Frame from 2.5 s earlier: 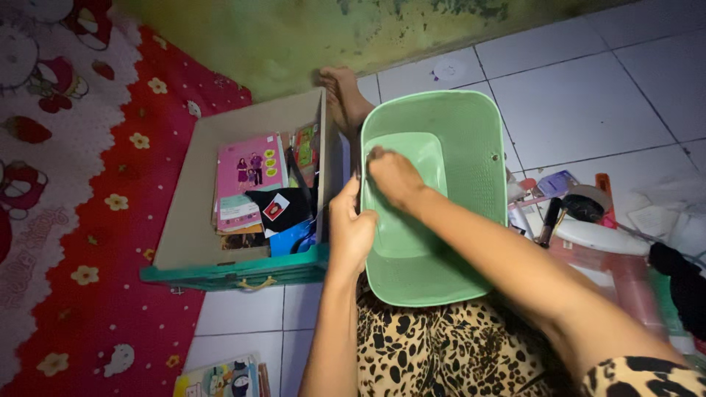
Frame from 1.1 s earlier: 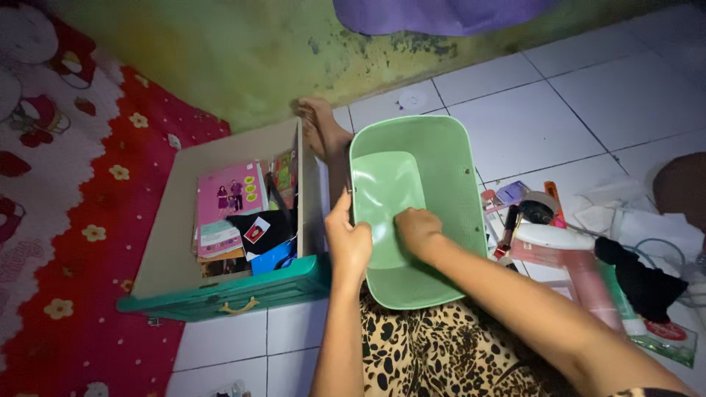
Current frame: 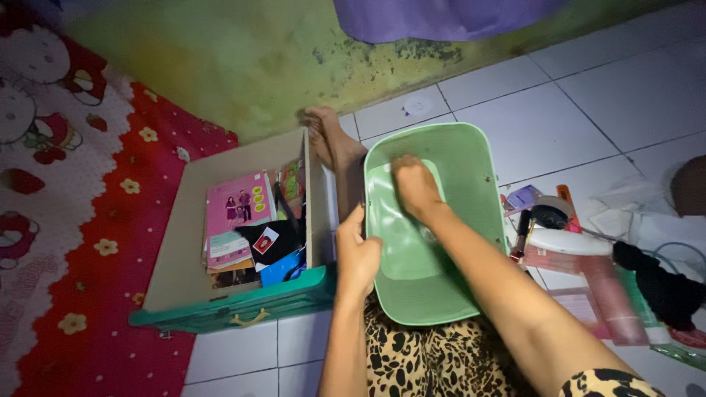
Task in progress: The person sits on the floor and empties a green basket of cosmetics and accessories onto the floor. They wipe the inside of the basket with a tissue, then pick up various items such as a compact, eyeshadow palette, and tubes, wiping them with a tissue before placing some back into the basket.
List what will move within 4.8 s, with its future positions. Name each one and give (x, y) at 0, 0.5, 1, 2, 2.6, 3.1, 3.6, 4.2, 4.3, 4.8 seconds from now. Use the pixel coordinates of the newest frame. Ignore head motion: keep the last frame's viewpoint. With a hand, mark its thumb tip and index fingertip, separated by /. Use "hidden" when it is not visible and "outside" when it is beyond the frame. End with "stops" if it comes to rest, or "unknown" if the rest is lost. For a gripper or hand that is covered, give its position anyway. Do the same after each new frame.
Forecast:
green plastic basket: (434, 223) (428, 221) (432, 216) (452, 229) (461, 228) (480, 232) (472, 228) stops
crumpled white tissue: hidden hidden (398, 207) (423, 263) hidden hidden hidden (414, 275) (412, 262) hidden
left hand: (379, 240)/(378, 197) (373, 245)/(371, 202) (377, 243)/(374, 201) (394, 247)/(391, 204) (398, 250)/(396, 208) (411, 251)/(408, 206) (418, 247)/(408, 203) (403, 257)/(397, 211) (400, 258)/(394, 213) (405, 258)/(399, 217)
right hand: (406, 177)/(397, 170) (387, 264)/(379, 258) (400, 235)/(395, 230) (427, 251)/(429, 243) (424, 264)/(416, 263) (458, 264)/(453, 264) (419, 268)/(410, 251) (412, 265)/(401, 257) (420, 261)/(409, 250) (413, 264)/(408, 255)

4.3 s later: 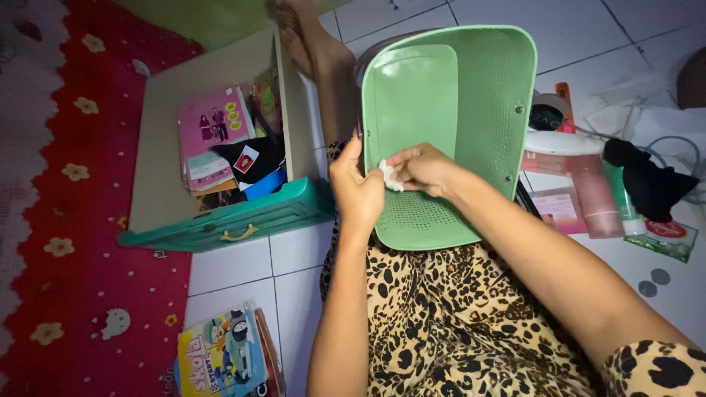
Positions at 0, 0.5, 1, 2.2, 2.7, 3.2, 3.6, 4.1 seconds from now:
green plastic basket: (447, 137) (451, 136) (446, 140) (465, 139) (447, 134) (432, 78) (448, 33) (456, 12)
crumpled white tissue: (390, 176) hidden hidden hidden hidden (445, 125) (680, 82) (673, 111)
left hand: (374, 169)/(366, 118) (379, 168)/(372, 123) (376, 170)/(370, 125) (395, 171)/(382, 116) (387, 165)/(379, 129) (373, 125)/(371, 88) (386, 80)/(386, 43) (393, 67)/(390, 18)
right hand: (399, 175)/(387, 165) (391, 178)/(386, 169) (419, 181)/(412, 175) (405, 168)/(412, 167) (381, 177)/(392, 164) (459, 108)/(463, 108) (674, 87)/(687, 85) (678, 119)/(680, 119)

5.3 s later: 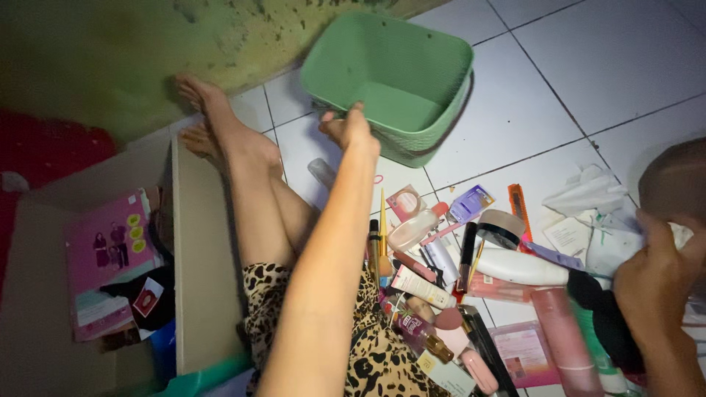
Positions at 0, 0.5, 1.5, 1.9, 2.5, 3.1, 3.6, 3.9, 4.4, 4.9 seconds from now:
green plastic basket: (388, 88) (402, 168) stops
crumpled white tissue: (678, 235) (583, 245) (412, 264) (425, 255) (454, 241) (490, 223) (593, 287) (661, 328) outside (590, 379)
small pink rubber band: (377, 179) (377, 179) (391, 235) (339, 246) hidden hidden hidden hidden hidden hidden
clear bottle with blue cap: (322, 173) (322, 173) (322, 173) (322, 173) (322, 194) (411, 233) outside outside outside outside
black cardboard palette box: (488, 351) (488, 351) (488, 351) (488, 351) (488, 351) (488, 351) (488, 351) (488, 351) (488, 351) (548, 359)
left hand: (361, 106)/(333, 112) (310, 199)/(320, 189) (383, 241)/(384, 235) (346, 257)/(340, 252) (312, 268)/(316, 261) (321, 264)/(319, 272) (334, 278)/(332, 280) (336, 286)/(330, 292) (341, 294)/(345, 286) (435, 334)/(430, 319)
right hand: (647, 252)/(641, 230) (418, 205)/(416, 199) (398, 241)/(389, 247) (409, 263)/(407, 254) (341, 220)/(356, 211) (474, 199)/(467, 212) outside outside (705, 390)/outside (567, 383)/(559, 365)

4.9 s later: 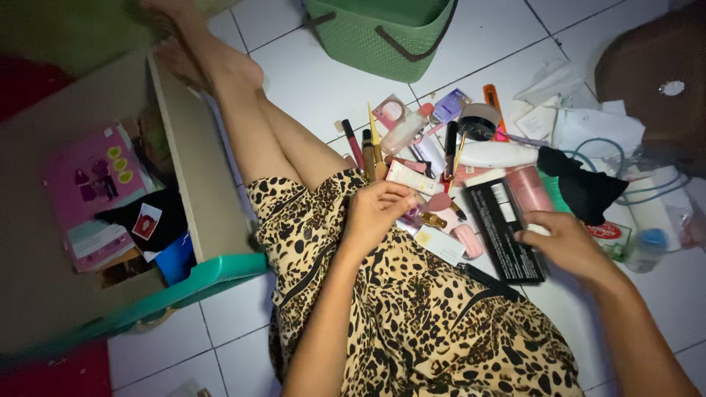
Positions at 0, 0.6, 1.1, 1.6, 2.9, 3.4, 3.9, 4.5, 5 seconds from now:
crumpled white tissue: (535, 230) (426, 213) (386, 190) (387, 179) (521, 167) (416, 144) (332, 191) (324, 249) (322, 205)
black cardboard palette box: (504, 232) (344, 213) (338, 214) (344, 207) (341, 266) (290, 279) stops
eyeshadow palette with black back: hidden hidden hidden hidden (449, 162) (366, 223) (352, 214) stops
left hand: (412, 200)/(407, 191) (378, 201)/(320, 172) (367, 216)/(308, 184) (370, 216)/(311, 180) (352, 273)/(340, 208) (340, 207)/(381, 200) (327, 208)/(348, 200) (316, 209)/(349, 192) (322, 207)/(341, 197)
right hand: (517, 236)/(512, 227) (395, 216)/(389, 196) (354, 198)/(345, 181) (360, 179)/(356, 165) (502, 140)/(495, 139) (399, 155)/(386, 136) (343, 194)/(336, 187) (345, 259)/(321, 250) (342, 210)/(316, 199)

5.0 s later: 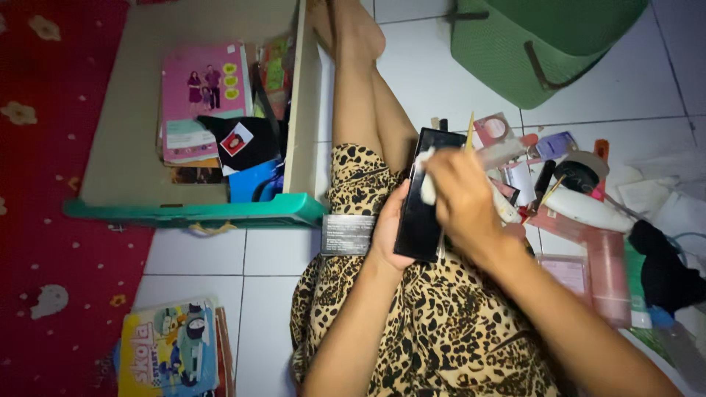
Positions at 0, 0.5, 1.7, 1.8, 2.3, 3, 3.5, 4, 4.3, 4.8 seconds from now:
crumpled white tissue: (426, 176) (436, 139) (428, 178) (413, 212) (419, 234) (420, 250) (422, 186) hidden hidden hidden
eyeshadow palette with black back: (429, 195) (437, 201) (430, 189) (428, 186) (407, 192) (414, 200) (432, 211) (432, 209) (425, 202) (418, 202)
left hand: (407, 180)/(431, 178) (416, 186)/(438, 193) (407, 178)/(436, 173) (405, 178)/(439, 169) (404, 181)/(424, 170) (376, 175)/(434, 178) (403, 181)/(443, 182) (403, 178)/(446, 184) (400, 178)/(444, 184) (392, 176)/(434, 180)
right hand: (440, 189)/(425, 168) (450, 170)/(436, 141) (442, 208)/(428, 191) (429, 237)/(416, 221) (427, 258)/(428, 240) (438, 270)/(429, 247) (438, 214)/(422, 200) (455, 209)/(436, 194) (452, 252)/(427, 236) (431, 233)/(405, 216)

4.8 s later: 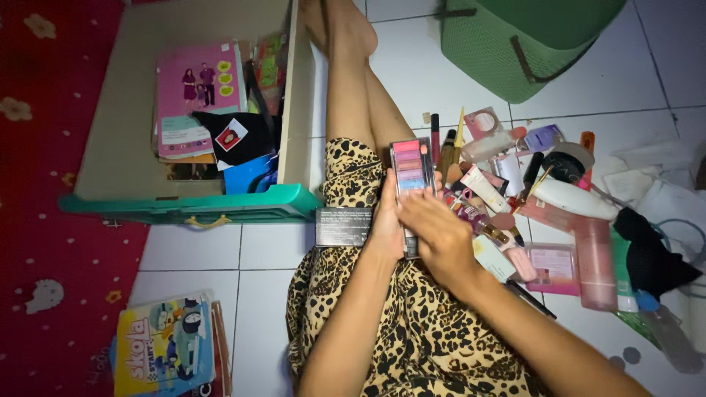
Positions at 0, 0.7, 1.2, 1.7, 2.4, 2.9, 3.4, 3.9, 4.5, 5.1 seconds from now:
green plastic basket: (526, 44) (526, 44) (526, 44) (526, 44) (526, 44) (526, 44) (526, 44) (526, 44) (526, 44) outside
crumpled white tissue: hidden (495, 249) (567, 256) (554, 236) (535, 207) (501, 213) (498, 211) (558, 153) (639, 73) hidden
black cardboard palette box: (346, 227) (346, 227) (384, 220) (396, 211) (440, 196) (421, 204) (414, 199) (406, 190) outside outside
eyeshadow palette with black back: (414, 196) (461, 173) (502, 215) (515, 231) (486, 201) hidden hidden hidden hidden hidden
left hand: (388, 171)/(429, 174) (442, 152)/(462, 134) (427, 244)/(434, 198) (430, 232)/(448, 184) (459, 228)/(483, 174) (453, 234)/(470, 182) (448, 231)/(464, 176) (445, 210)/(458, 158) (459, 81)/(440, 35) outside
right hand: (426, 223)/(400, 207) (508, 208)/(491, 199) (565, 217)/(551, 215) (564, 227)/(547, 227) (503, 198)/(493, 186) (468, 205)/(466, 203) (466, 198)/(463, 194) (455, 193)/(461, 168) (660, 10)/(661, 5) outside

